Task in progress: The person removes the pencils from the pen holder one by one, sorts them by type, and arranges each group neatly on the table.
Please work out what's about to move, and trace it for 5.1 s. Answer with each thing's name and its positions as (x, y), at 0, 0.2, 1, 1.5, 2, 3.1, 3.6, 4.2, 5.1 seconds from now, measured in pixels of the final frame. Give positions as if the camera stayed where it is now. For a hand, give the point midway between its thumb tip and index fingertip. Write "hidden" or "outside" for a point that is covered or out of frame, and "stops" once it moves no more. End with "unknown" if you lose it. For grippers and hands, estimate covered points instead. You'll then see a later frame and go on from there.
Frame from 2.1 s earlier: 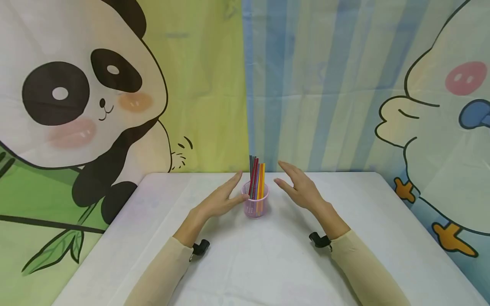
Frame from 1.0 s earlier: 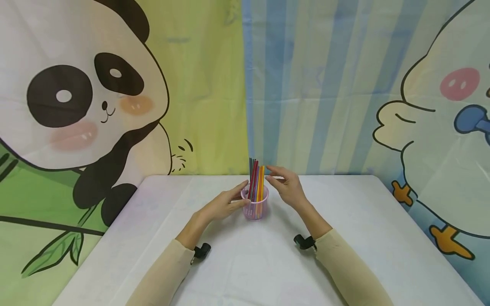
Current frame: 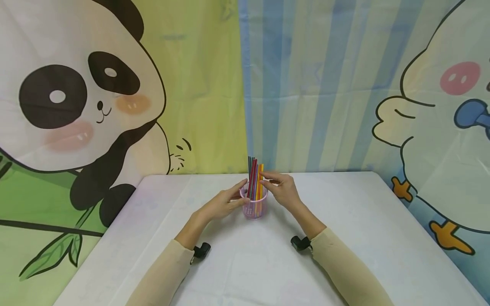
yellow pencil with blue eraser: (261, 188) (261, 188) (262, 187) (264, 184) (273, 173) (285, 171) (285, 177) (283, 185) (283, 197)
right hand: (259, 178) (258, 179) (259, 179) (262, 175) (273, 165) (287, 161) (286, 164) (282, 171) (279, 183)

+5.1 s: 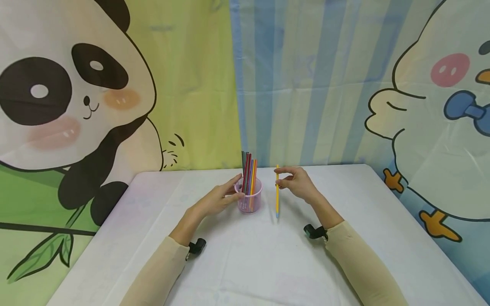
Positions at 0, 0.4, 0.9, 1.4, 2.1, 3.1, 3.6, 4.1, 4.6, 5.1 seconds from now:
yellow pencil with blue eraser: (278, 192) (278, 198) (277, 205) (275, 210) stops
right hand: (273, 177) (273, 183) (273, 189) (272, 195) (271, 199) (270, 185) (264, 168) (257, 167) (253, 171) (250, 174)

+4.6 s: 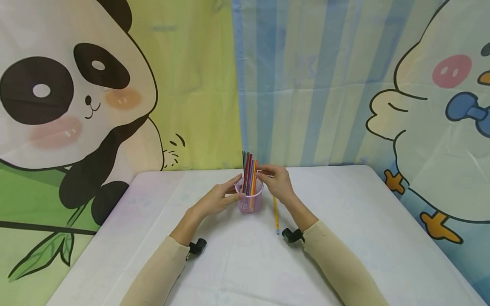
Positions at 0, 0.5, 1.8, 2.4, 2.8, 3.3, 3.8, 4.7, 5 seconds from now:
orange pencil with yellow eraser: (255, 184) (255, 184) (260, 180) (267, 170) (270, 166) (276, 166) (280, 171) (283, 182) (283, 187)
right hand: (253, 171) (251, 174) (259, 168) (265, 161) (272, 157) (278, 154) (280, 159) (280, 170) (280, 173)

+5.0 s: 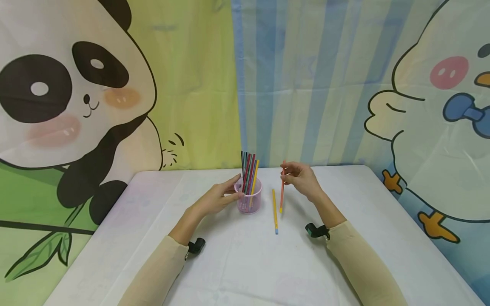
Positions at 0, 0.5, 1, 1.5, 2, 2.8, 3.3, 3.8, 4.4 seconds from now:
orange pencil with yellow eraser: (283, 187) (283, 195) (284, 204) (283, 206) (283, 210) stops
right hand: (279, 173) (278, 179) (277, 187) (277, 190) (276, 196) (276, 198) (276, 198) (276, 184) (271, 163)

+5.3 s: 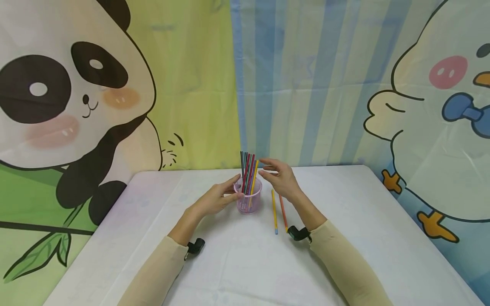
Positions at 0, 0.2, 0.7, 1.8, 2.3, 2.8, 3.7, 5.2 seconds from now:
yellow pencil with blue eraser: (254, 183) (254, 183) (254, 183) (254, 183) (257, 180) (262, 174) (272, 166) (283, 168)
right hand: (257, 166) (256, 167) (254, 170) (251, 176) (255, 172) (261, 165) (273, 155) (284, 158)

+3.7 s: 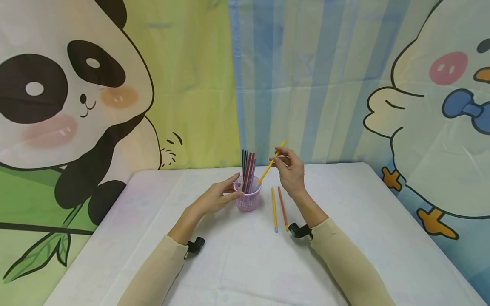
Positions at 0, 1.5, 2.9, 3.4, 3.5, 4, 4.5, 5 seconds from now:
yellow pencil with blue eraser: (271, 164) (283, 166) (286, 183) (289, 186) (289, 188) (290, 193) (291, 197) (290, 202)
right hand: (272, 154) (283, 156) (283, 169) (285, 173) (285, 174) (284, 179) (285, 182) (283, 186)

